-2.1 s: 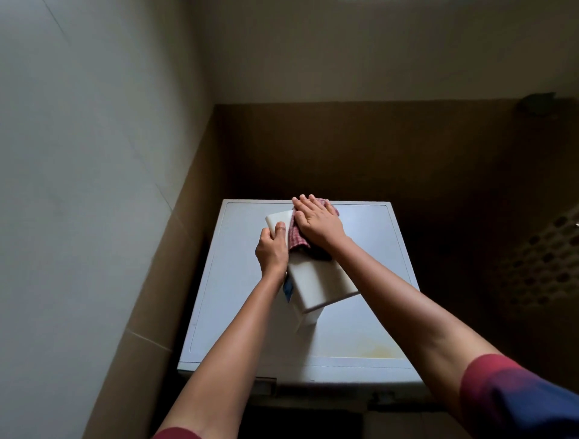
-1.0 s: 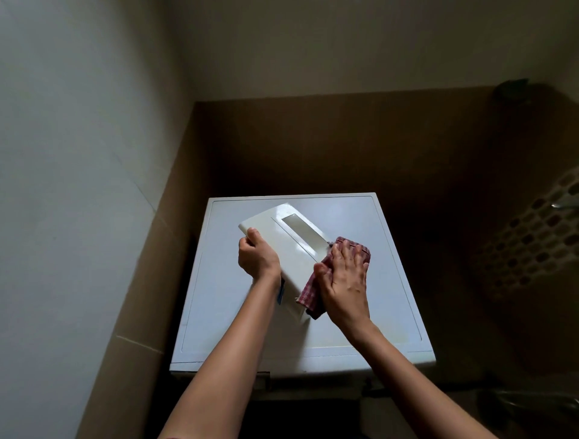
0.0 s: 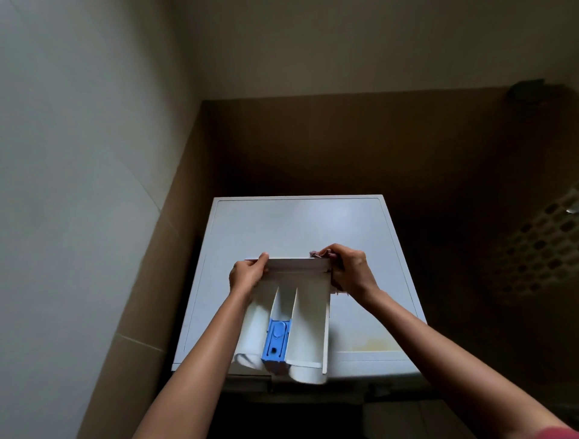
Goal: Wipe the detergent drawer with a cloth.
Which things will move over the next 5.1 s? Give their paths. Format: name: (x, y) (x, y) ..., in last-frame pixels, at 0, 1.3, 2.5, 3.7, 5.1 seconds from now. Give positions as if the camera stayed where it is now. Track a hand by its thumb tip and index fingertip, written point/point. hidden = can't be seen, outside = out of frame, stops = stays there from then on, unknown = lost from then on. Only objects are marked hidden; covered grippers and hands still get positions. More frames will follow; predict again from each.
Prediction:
white plastic detergent drawer: (284, 315) (291, 300) (296, 298) (292, 300) (292, 292)
red checkered cloth: (333, 272) (354, 290) (326, 312) (331, 328) (318, 328)
left hand: (266, 253)/(268, 269) (295, 255)/(280, 240) (307, 255)/(291, 240) (303, 255)/(284, 242) (277, 248)/(253, 241)
right hand: (336, 262)/(324, 259) (356, 287)/(353, 273) (319, 350)/(310, 328) (323, 354)/(315, 323) (328, 331)/(329, 314)

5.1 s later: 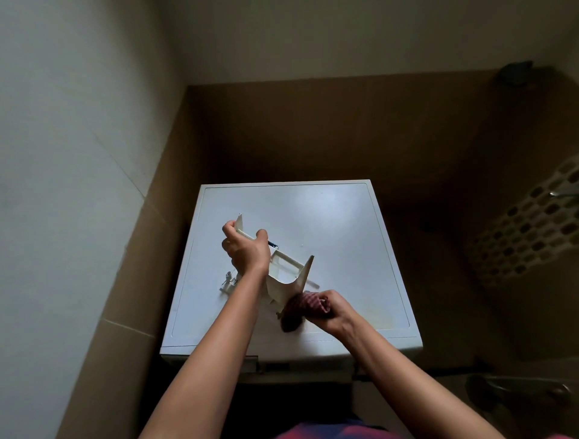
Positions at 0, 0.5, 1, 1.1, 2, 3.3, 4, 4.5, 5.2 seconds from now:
white plastic detergent drawer: (276, 274) (271, 277) (269, 280) (271, 279) (278, 260) (276, 270) (288, 260) (273, 248) (272, 250)
red checkered cloth: (302, 309) (319, 259) (307, 279) (299, 276) (295, 248) (267, 219) (278, 237) (291, 267) (283, 268)
left hand: (260, 231)/(237, 225) (235, 229)/(226, 237) (231, 252)/(230, 269) (234, 251)/(231, 267) (242, 241)/(240, 255) (229, 255)/(241, 259) (226, 257)/(247, 261) (222, 257)/(242, 261) (220, 259)/(239, 262)
right hand: (311, 311)/(312, 295) (319, 238)/(308, 239) (308, 249)/(310, 255) (305, 248)/(312, 251) (294, 235)/(296, 219) (247, 243)/(246, 210) (256, 259)/(262, 226) (280, 313)/(273, 272) (272, 299)/(277, 264)

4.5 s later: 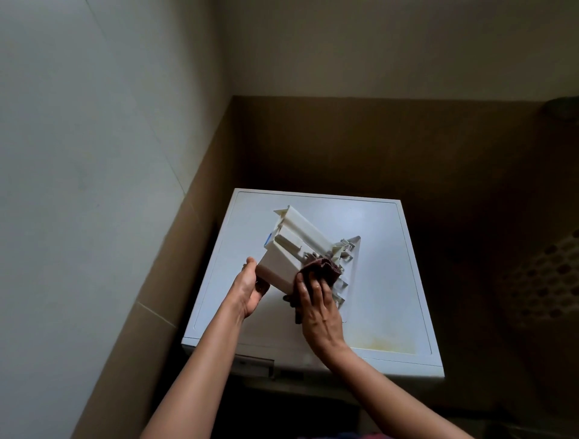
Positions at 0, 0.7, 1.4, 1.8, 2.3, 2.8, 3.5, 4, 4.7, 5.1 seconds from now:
white plastic detergent drawer: (301, 255) (299, 257) (296, 266) (292, 266) (297, 276) (296, 283) (300, 274) (300, 267) (302, 262) (306, 264)
red checkered cloth: (317, 276) (309, 276) (333, 252) (309, 256) (315, 250) (309, 228) (319, 252) (337, 264) (307, 282) (301, 289)
left hand: (252, 258)/(270, 264) (250, 260)/(266, 265) (274, 256)/(264, 266) (286, 257)/(255, 262) (281, 263)/(250, 267) (290, 260)/(260, 251) (283, 258)/(254, 251) (282, 248)/(254, 243) (285, 244)/(260, 235) (279, 244)/(259, 250)
right hand: (301, 320)/(299, 279) (295, 306)/(303, 272) (335, 253)/(336, 244) (291, 281)/(295, 263) (317, 240)/(322, 232) (297, 254)/(304, 225) (315, 233)/(319, 223) (340, 252)/(347, 255) (304, 300)/(302, 300) (300, 301)/(301, 307)

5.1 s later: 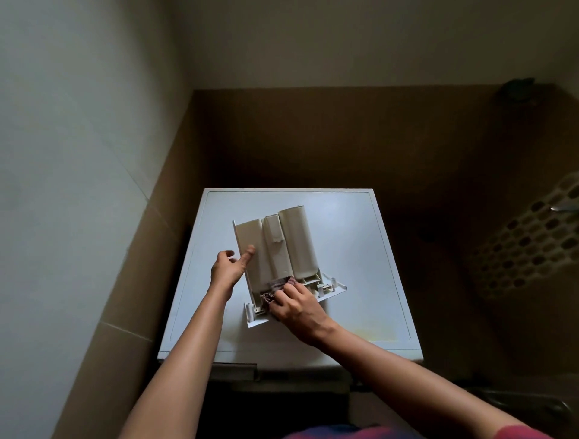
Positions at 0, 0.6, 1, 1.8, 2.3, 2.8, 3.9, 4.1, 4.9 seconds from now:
white plastic detergent drawer: (282, 262) (283, 249) (289, 257) (288, 253) (293, 260) (292, 253) (295, 251) (295, 250) (279, 257)
red checkered cloth: (278, 290) (264, 286) (279, 253) (280, 270) (251, 291) (290, 280) (309, 285) (314, 283) (295, 259)
left hand: (252, 245)/(232, 253) (252, 286)/(249, 290) (252, 283)/(252, 288) (248, 274)/(249, 280) (246, 283)/(247, 282) (250, 280)/(250, 278) (272, 280)/(273, 274) (272, 279)/(274, 274) (237, 235)/(245, 265)
right hand: (278, 302)/(279, 308) (268, 299)/(268, 282) (272, 244)/(274, 239) (264, 305)/(258, 288) (254, 289)/(257, 285) (293, 293)/(286, 284) (313, 295)/(315, 284) (321, 293)/(322, 281) (298, 252)/(304, 255)

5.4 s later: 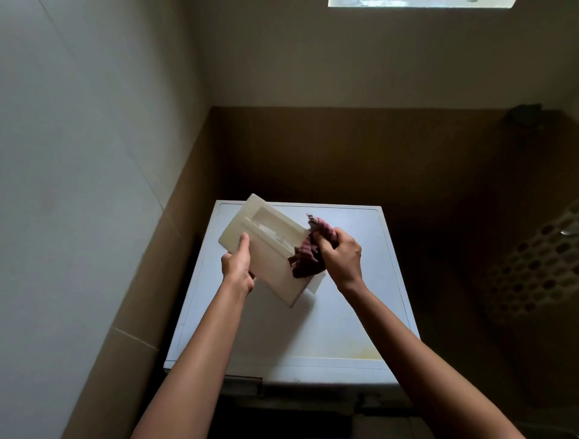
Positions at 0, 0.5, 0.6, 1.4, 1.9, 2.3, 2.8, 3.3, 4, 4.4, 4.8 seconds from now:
white plastic detergent drawer: (274, 251) (282, 258) (282, 258) (288, 259) (284, 256) (284, 258) (285, 259) (283, 255) stops
red checkered cloth: (311, 249) (325, 277) (342, 266) (298, 221) (312, 256) (295, 215) (290, 208) (317, 260) (266, 261) (266, 246) (256, 226)
left hand: (246, 234)/(245, 251) (257, 231)/(255, 238) (258, 230)/(256, 237) (257, 227)/(251, 236) (257, 224)/(253, 233) (255, 226)/(252, 235) (253, 225)/(251, 235) (252, 224)/(251, 232) (248, 234)/(256, 234) (229, 226)/(259, 231) (225, 225)/(256, 232)
right hand: (317, 234)/(325, 247) (331, 262)/(334, 273) (350, 250)/(349, 247) (300, 240)/(290, 216) (312, 263)/(314, 266) (289, 232)/(291, 208) (286, 216)/(285, 196) (322, 267)/(326, 242) (256, 300)/(255, 275) (243, 255)/(238, 228) (246, 233)/(242, 209)

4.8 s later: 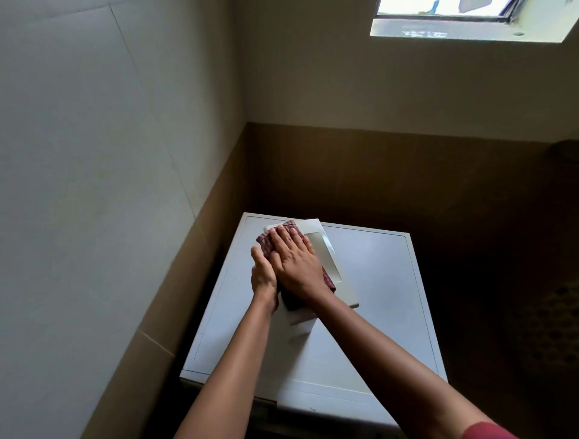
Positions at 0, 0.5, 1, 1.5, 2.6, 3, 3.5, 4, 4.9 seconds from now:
white plastic detergent drawer: (309, 273) (309, 273) (301, 272) (301, 270) (301, 300) (301, 316) (315, 317) (324, 316) (325, 324)
red checkered cloth: (286, 244) (287, 234) (311, 232) (320, 250) (353, 311) (378, 320) (341, 303) (346, 283) (340, 280)
left hand: (256, 241)/(285, 250) (270, 245)/(283, 255) (270, 242)/(284, 258) (269, 244)/(283, 260) (288, 251)/(296, 259) (289, 263)/(293, 269) (303, 273)/(306, 278) (302, 274)/(316, 288) (331, 296)/(302, 278)
right hand: (276, 251)/(273, 226) (280, 238)/(281, 218) (301, 224)/(308, 212) (322, 245)/(326, 227) (366, 284)/(354, 289) (394, 301)/(378, 301) (344, 266)/(342, 280) (342, 260)/(343, 267) (326, 265)/(327, 269)

